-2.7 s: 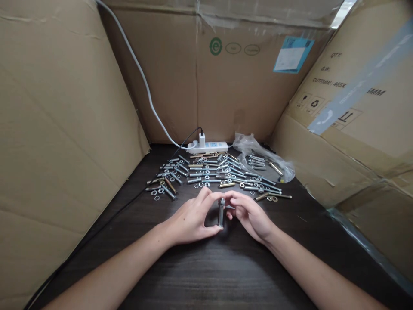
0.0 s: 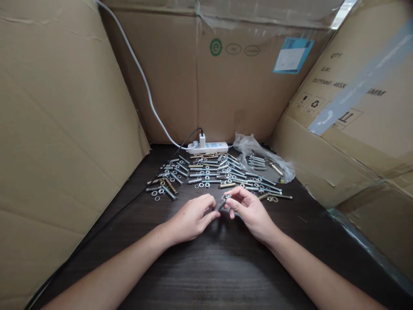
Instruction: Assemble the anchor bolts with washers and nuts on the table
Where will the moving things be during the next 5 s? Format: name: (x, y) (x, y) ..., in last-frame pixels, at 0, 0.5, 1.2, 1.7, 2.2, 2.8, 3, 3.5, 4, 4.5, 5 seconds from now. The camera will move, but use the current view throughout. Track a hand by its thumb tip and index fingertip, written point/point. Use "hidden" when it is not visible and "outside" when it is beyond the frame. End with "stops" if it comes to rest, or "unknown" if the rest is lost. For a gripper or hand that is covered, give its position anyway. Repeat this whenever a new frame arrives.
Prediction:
silver anchor bolt assembly: (222, 204) (223, 201) (262, 174) (263, 169) (258, 167) stops
gold threaded bolt: (281, 196) (281, 196) (281, 196) (281, 196) (281, 196) (281, 196) (281, 196) (279, 191) (283, 188) (276, 190) (271, 188)
left hand: (219, 213)/(212, 216) (220, 211)/(212, 219) (212, 202)/(214, 207) (206, 200)/(210, 204) (199, 194)/(203, 199) (186, 183)/(190, 185) (191, 185)/(194, 188) (194, 188)/(197, 191) (196, 189)/(199, 193) (198, 192)/(201, 195) (198, 194)/(201, 198)
right hand: (226, 200)/(225, 197) (229, 196)/(226, 194) (257, 177)/(255, 174) (264, 173)/(262, 171) (265, 172)/(261, 170) (268, 183)/(263, 184) (285, 194)/(280, 195) (279, 197)/(275, 198) (283, 195)/(278, 196) (271, 196)/(269, 199) (267, 193)/(265, 195)

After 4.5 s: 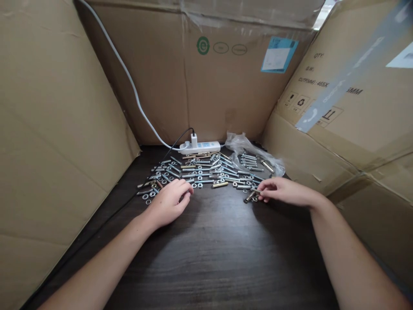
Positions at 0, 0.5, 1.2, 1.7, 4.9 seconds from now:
gold threaded bolt: (259, 191) (257, 188) (247, 196) (247, 192) (243, 158)
gold anchor sleeve: (250, 196) (250, 196) (245, 200) (238, 203) (210, 182)
flat washer: (264, 197) (264, 197) (248, 205) (238, 206) (238, 206)
gold hex nut: (256, 200) (256, 200) (246, 210) (240, 222) (240, 222)
left hand: (189, 194)/(193, 197) (190, 195)/(193, 199) (191, 198)/(194, 201) (192, 200)/(196, 203) (204, 184)/(205, 185)
right hand: (263, 194)/(261, 197) (258, 191)/(257, 193) (252, 198)/(253, 199) (250, 194)/(250, 194) (260, 166)/(253, 162)

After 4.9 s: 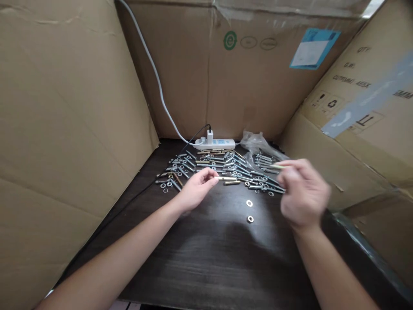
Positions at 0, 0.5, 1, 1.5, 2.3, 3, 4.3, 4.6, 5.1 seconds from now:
gold threaded bolt: (279, 167) (235, 180) (233, 182) (227, 193) (213, 180) (221, 190) stops
gold anchor sleeve: (228, 179) (223, 180) (223, 181) (222, 193) hidden hidden hidden hidden hidden
left hand: (220, 180)/(220, 181) (217, 181)/(217, 180) (217, 184)/(217, 181) (227, 195)/(227, 193) (214, 181)/(212, 184) (223, 192)/(224, 194) (220, 192)/(220, 195) stops
right hand: (279, 169)/(272, 164) (243, 181)/(237, 181) (242, 183)/(236, 183) (233, 190)/(227, 191) (255, 194)/(253, 195) (253, 206)/(251, 202) (252, 205)/(244, 194) (252, 205)/(245, 194) (252, 204)/(247, 202)

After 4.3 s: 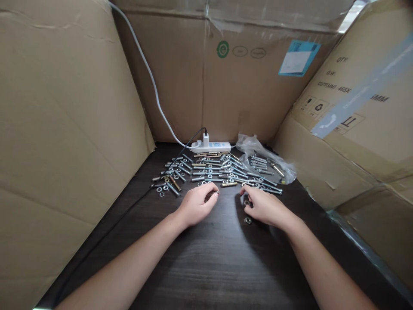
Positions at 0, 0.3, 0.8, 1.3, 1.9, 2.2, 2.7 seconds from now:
right hand: (249, 207)/(241, 196) (250, 206)/(242, 196) (249, 206)/(244, 203) stops

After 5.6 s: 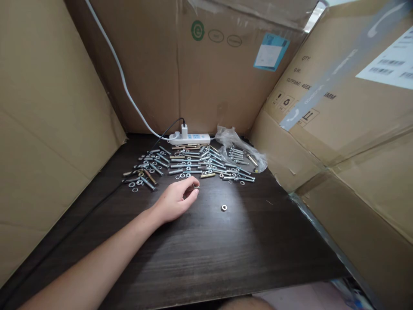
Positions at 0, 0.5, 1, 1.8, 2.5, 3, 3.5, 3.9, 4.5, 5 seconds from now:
gold hex nut: (224, 208) (224, 208) (224, 208) (202, 190) (202, 189) (202, 191) (201, 190) (203, 193) (202, 190) (201, 189)

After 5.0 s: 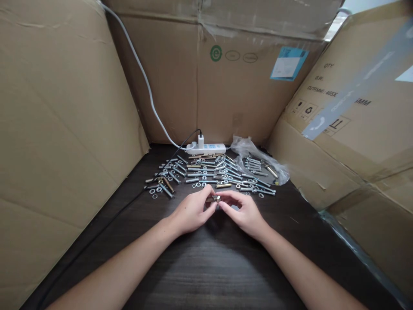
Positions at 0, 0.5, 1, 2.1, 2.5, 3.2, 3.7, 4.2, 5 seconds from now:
right hand: (220, 205)/(215, 195) (221, 204)/(217, 192) (221, 205)/(216, 197) (224, 202)/(225, 208) (226, 200)/(226, 207) (222, 206)/(219, 199) (222, 206)/(220, 201) (223, 202)/(224, 211) (221, 206)/(221, 208)

